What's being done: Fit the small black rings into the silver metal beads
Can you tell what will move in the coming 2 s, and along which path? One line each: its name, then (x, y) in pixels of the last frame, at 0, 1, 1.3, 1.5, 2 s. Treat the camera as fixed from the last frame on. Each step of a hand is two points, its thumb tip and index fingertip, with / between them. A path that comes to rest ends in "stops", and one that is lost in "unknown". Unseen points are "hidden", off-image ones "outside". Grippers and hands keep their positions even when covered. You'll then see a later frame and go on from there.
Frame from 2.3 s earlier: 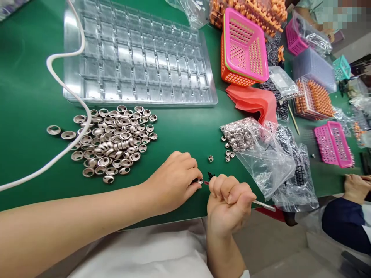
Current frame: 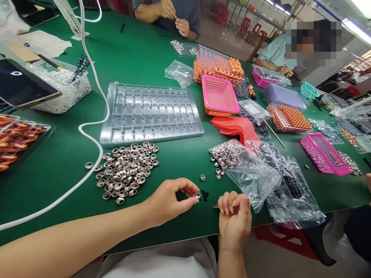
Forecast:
metal tweezers: (232, 205) (233, 215) (235, 218) (235, 217) (239, 215)
left hand: (197, 200)/(198, 197) (165, 156)/(160, 150) (174, 159)/(173, 159) (177, 171)/(186, 171) (191, 178)/(197, 172)
right hand: (247, 197)/(234, 209) (245, 205)/(234, 216) (249, 208)/(234, 216) (247, 208)/(234, 215) (244, 207)/(232, 217)

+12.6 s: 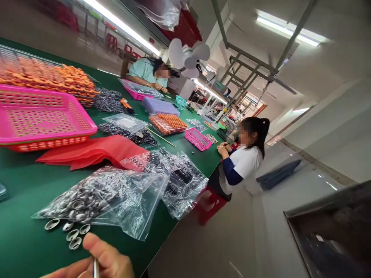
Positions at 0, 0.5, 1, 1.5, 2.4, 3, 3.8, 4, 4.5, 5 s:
metal tweezers: hidden hidden outside (100, 269) (120, 254) (108, 267) (107, 266) (108, 265) (105, 268) (101, 276)

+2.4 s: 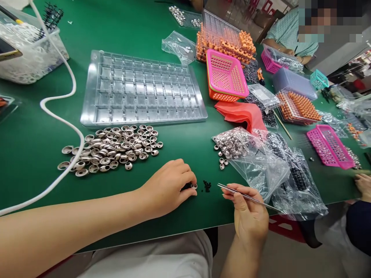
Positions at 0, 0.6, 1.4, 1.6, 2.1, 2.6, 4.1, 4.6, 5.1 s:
metal tweezers: (250, 198) (240, 197) (239, 196) (239, 196) (238, 196) (234, 197) (231, 198) (232, 200) (227, 204)
right hand: (234, 191)/(235, 189) (230, 193)/(229, 191) (228, 189)/(228, 190) (227, 189)/(227, 191) (227, 191)/(227, 192) (223, 191)/(222, 192) (224, 194)/(221, 194) (217, 196)/(217, 193) (211, 201)/(212, 196)

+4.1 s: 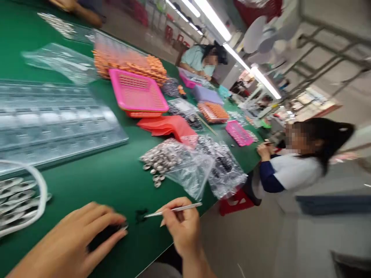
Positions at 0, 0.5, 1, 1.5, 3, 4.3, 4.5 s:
metal tweezers: (173, 210) (173, 213) (168, 220) (167, 222) (187, 196) (149, 204) (147, 206)
small black ring: hidden (137, 219) (130, 222) (130, 222) hidden hidden hidden
right hand: (164, 210)/(164, 212) (158, 217)/(156, 214) (154, 226)/(149, 221) (153, 228)/(147, 222) (174, 213)/(176, 185) (152, 192)/(145, 179) (156, 192)/(135, 213)

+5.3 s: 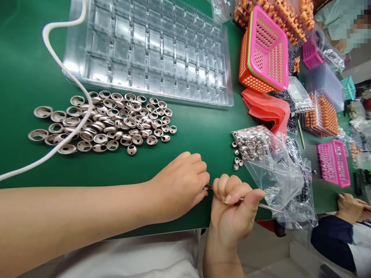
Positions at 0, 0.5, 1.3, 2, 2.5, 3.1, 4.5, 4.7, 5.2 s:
right hand: (264, 191)/(230, 207) (261, 192)/(227, 208) (257, 195)/(226, 209) (257, 198)/(225, 211) (252, 197)/(222, 210) (254, 197)/(223, 211) (264, 202)/(231, 208) (261, 200)/(230, 206) (259, 198)/(228, 205)

